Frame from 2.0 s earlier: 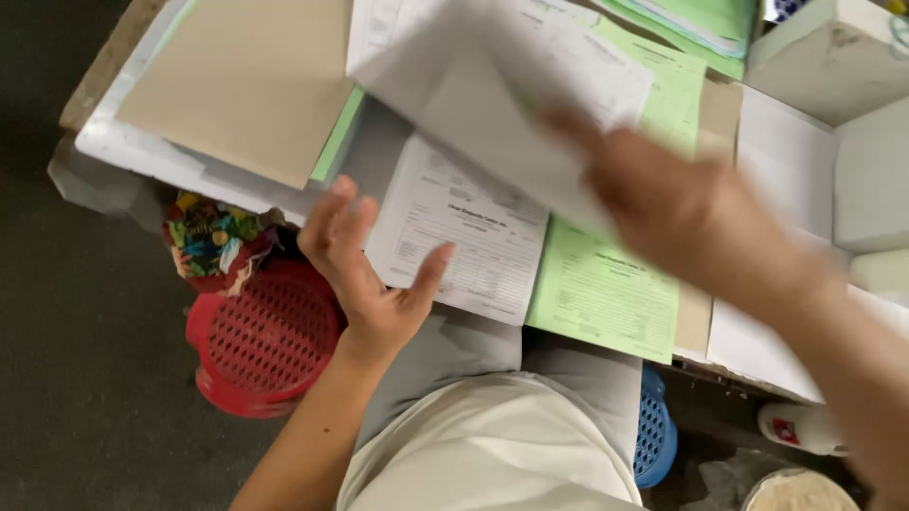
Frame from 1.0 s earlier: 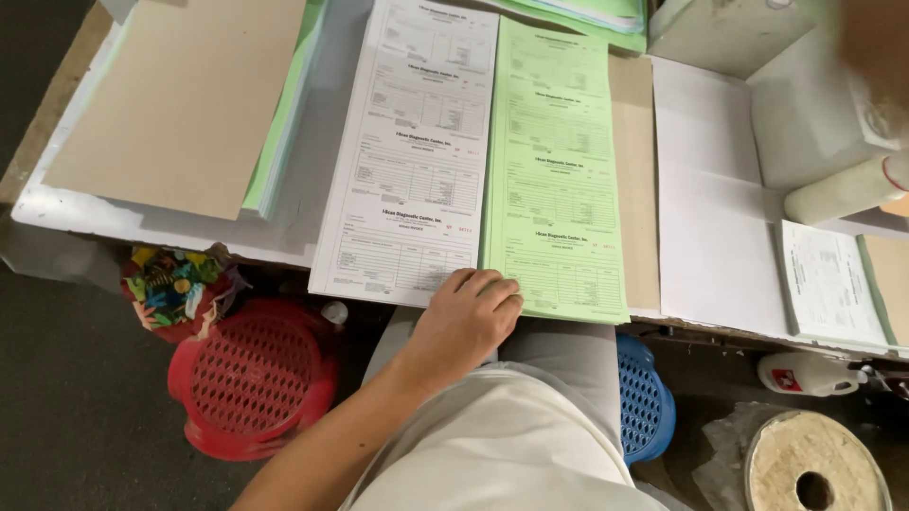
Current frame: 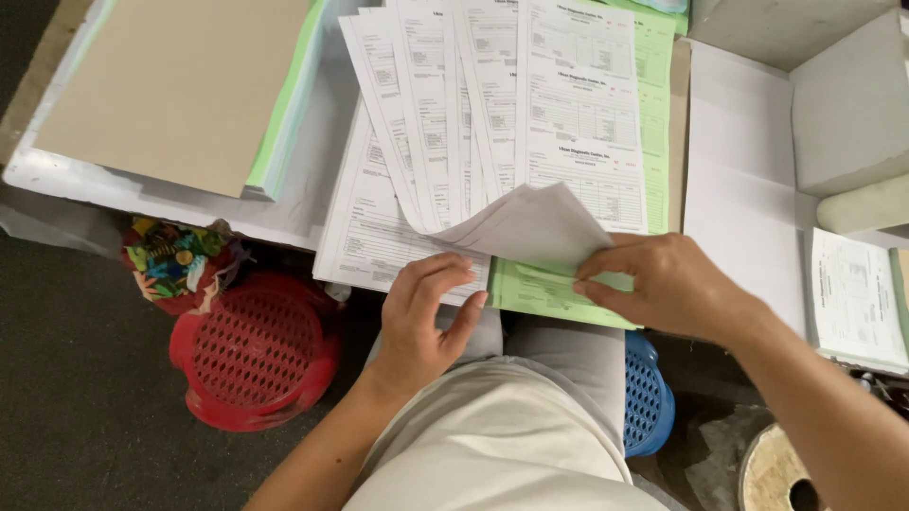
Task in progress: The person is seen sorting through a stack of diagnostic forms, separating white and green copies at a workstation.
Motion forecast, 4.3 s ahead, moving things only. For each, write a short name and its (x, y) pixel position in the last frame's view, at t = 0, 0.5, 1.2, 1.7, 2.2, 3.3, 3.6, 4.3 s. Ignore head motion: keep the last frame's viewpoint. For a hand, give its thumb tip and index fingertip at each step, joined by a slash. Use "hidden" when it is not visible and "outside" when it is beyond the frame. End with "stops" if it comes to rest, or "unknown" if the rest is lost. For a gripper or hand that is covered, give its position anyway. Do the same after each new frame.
bundle of collated white and green forms: (528, 135) (546, 118) (590, 78) (562, 115) (583, 143) (599, 183) (613, 193) (575, 180)
left hand: (481, 294)/(466, 273) (421, 147)/(334, 81) (330, 79)/outside (364, 178)/(292, 106) (360, 159)/(336, 131) (382, 202)/(274, 124) (384, 200)/(344, 144) (360, 205)/(324, 167)

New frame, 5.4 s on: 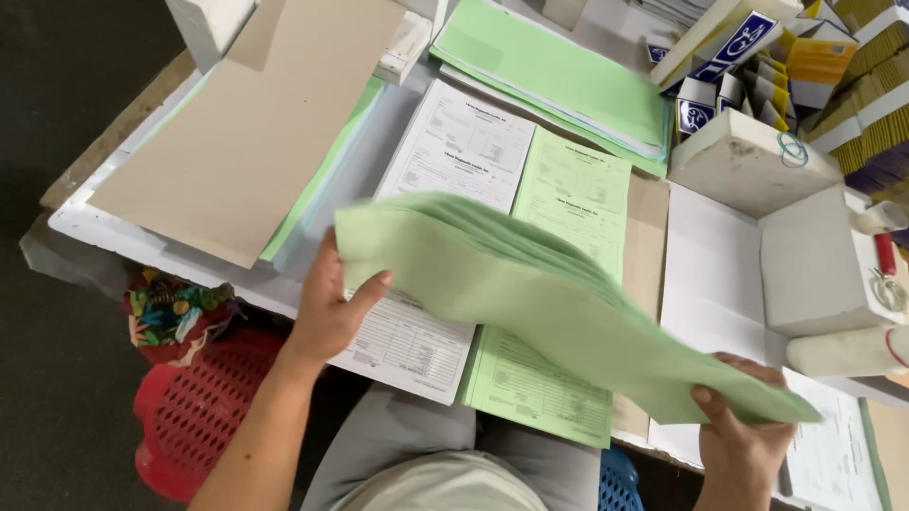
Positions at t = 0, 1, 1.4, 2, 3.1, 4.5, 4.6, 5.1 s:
bundle of collated white and green forms: (547, 298) (627, 282) (842, 191) outside outside outside outside (817, 269)
left hand: (384, 267)/(373, 230) (535, 220)/(551, 207) (812, 135)/(835, 55) (799, 203)/(822, 94) (659, 201)/(678, 138) (750, 340)/(778, 310) (749, 335)/(777, 312) (707, 318)/(703, 283)
right hand: (705, 384)/(730, 374) (693, 319)/(808, 225) outside (861, 227)/outside (842, 297)/(870, 251) (871, 427)/(901, 412) (883, 429)/(903, 412) (824, 346)/(858, 336)

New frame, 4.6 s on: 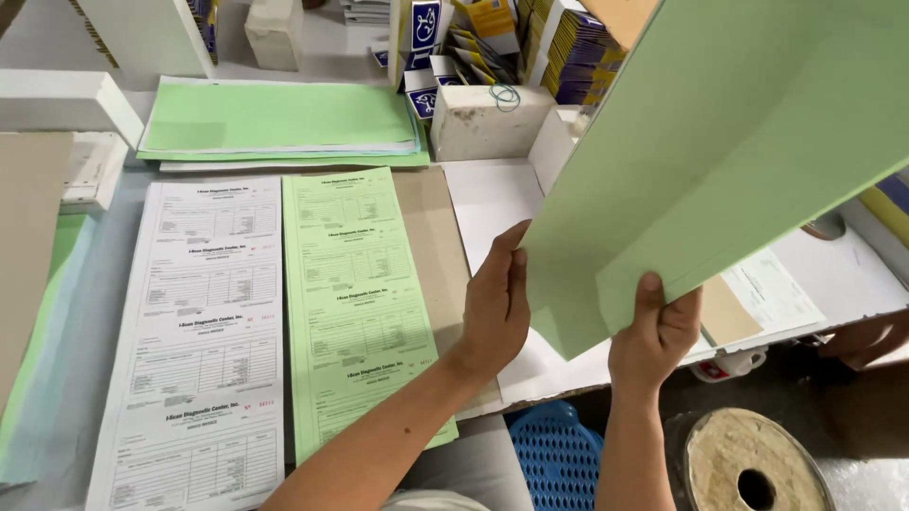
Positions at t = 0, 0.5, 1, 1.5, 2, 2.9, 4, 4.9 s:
bundle of collated white and green forms: (717, 156) (556, 175) (519, 244) (521, 225) (488, 224) stops
bundle of collated white and green forms: hidden hidden hidden hidden hidden (234, 283) (378, 265) (398, 255)
left hand: (520, 260)/(532, 229) (509, 256)/(497, 229) (525, 275)/(477, 253) (536, 258)/(491, 236) (484, 477)/(529, 460) outside (219, 463)/(218, 444) (210, 453)/(201, 445)
right hand: (646, 276)/(655, 254) (601, 230)/(620, 208) (559, 257)/(572, 235) (556, 264)/(562, 245) (472, 271)/(469, 276) (243, 438)/(243, 419) (423, 401)/(421, 386) (464, 320)/(472, 294)

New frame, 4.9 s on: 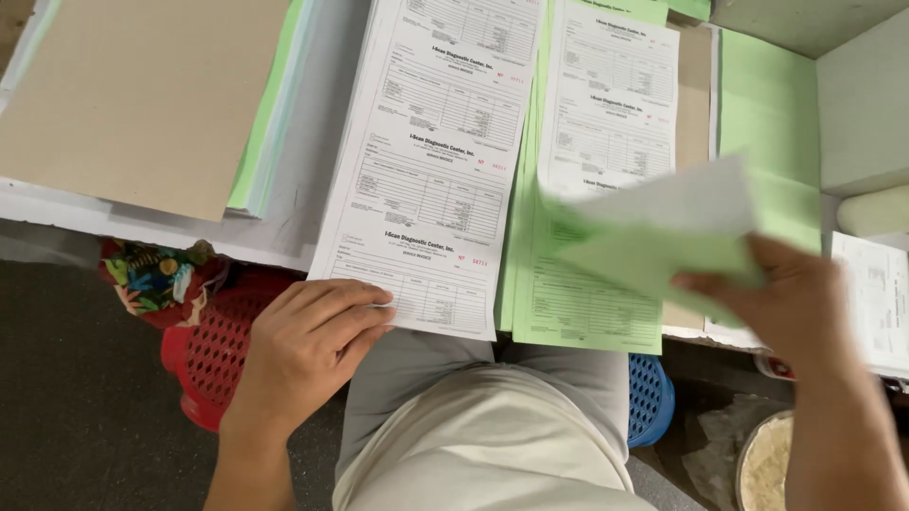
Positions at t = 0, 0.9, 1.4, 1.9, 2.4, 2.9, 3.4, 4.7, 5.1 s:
bundle of collated white and green forms: (625, 163) (578, 108) (512, 152) (581, 162) (678, 150) (491, 106) (566, 167) (492, 133) (537, 149)
left hand: (385, 323)/(379, 312) (390, 322)/(390, 311) (424, 328)/(393, 276) (390, 315)/(392, 297) (414, 312)/(392, 301) (433, 311)/(407, 280) (378, 318)/(381, 298) (434, 309)/(440, 290) (407, 324)/(394, 273)
right hand: (682, 284)/(698, 255) (595, 261)/(576, 220) (626, 266)/(614, 250) (610, 355)/(621, 363) (756, 216)/(777, 139) (517, 245)/(505, 221) (591, 355)/(613, 354) (482, 331)/(509, 310) (636, 274)/(634, 266)

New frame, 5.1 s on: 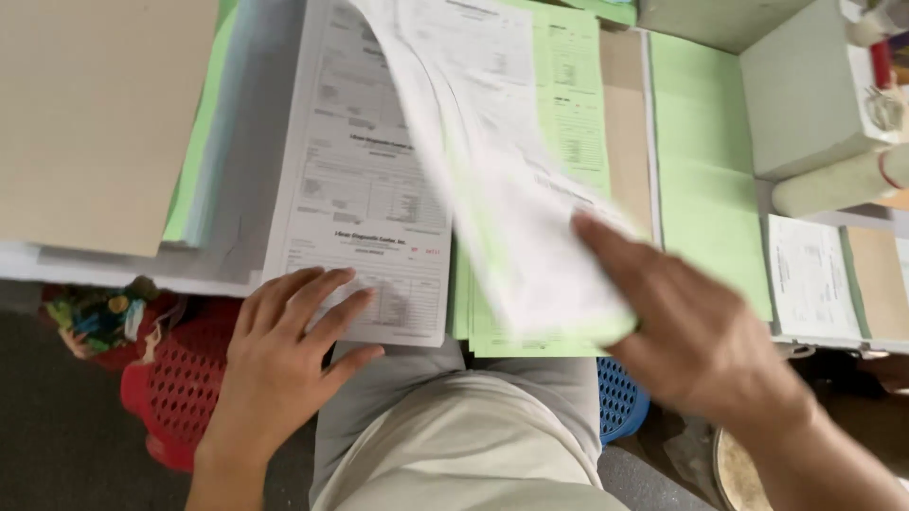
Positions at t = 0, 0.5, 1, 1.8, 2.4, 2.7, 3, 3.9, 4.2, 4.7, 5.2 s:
bundle of collated white and green forms: (497, 163) (554, 169) (688, 116) (487, 101) (516, 156) (533, 156) (552, 168) (477, 130) (437, 116) (518, 175) (530, 170)
left hand: (379, 340)/(363, 291) (374, 352)/(376, 324) (383, 355)/(365, 342) (382, 325)/(356, 285) (336, 343)/(339, 317) (346, 336)/(348, 319) (358, 346)/(358, 331) (378, 335)/(382, 324) (378, 322)/(336, 281) (357, 327)/(360, 302) (360, 325)/(356, 312)
right hand: (598, 282)/(596, 274) (583, 344)/(589, 334) (736, 209)/(724, 148) (581, 231)/(568, 208) (552, 346)/(583, 347) (575, 322)/(575, 315) (586, 331)/(590, 326) (547, 288)/(546, 260) (495, 276)/(474, 255) (559, 365)/(589, 376) (572, 291)/(582, 247)

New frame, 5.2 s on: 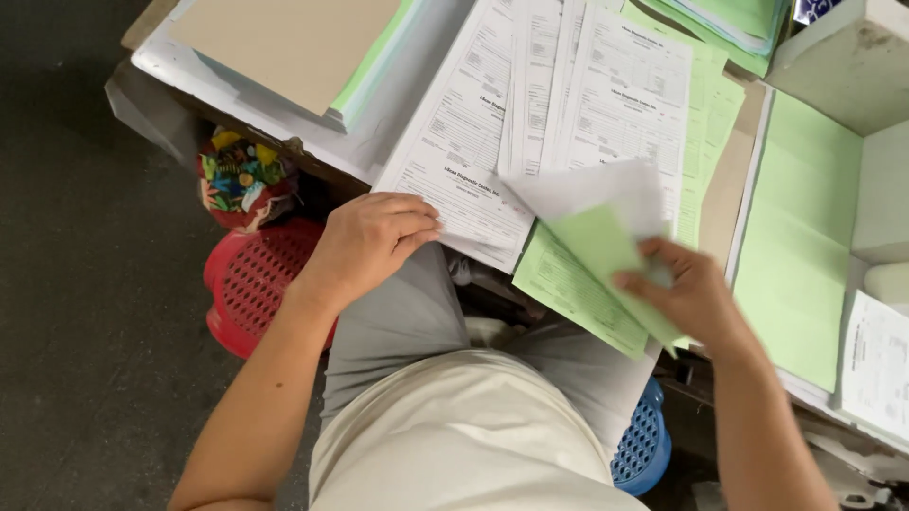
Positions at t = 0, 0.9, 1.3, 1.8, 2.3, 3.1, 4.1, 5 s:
bundle of collated white and green forms: (611, 156) (643, 87) (615, 175) (667, 170) (548, 113) (592, 174) (551, 120) (634, 168)
left hand: (433, 237)/(432, 226) (468, 252)/(473, 192) (444, 263)/(447, 246) (456, 266)/(441, 252) (471, 244)/(473, 230) (429, 267)/(439, 248) (447, 259)/(443, 220) (427, 271)/(435, 255)
right hand: (622, 274)/(640, 239) (736, 227)/(737, 201) (590, 359)/(616, 365) (736, 300)/(772, 260) (527, 249)/(535, 223) (613, 342)/(625, 356) (536, 267)/(531, 256) (613, 336)/(618, 332)

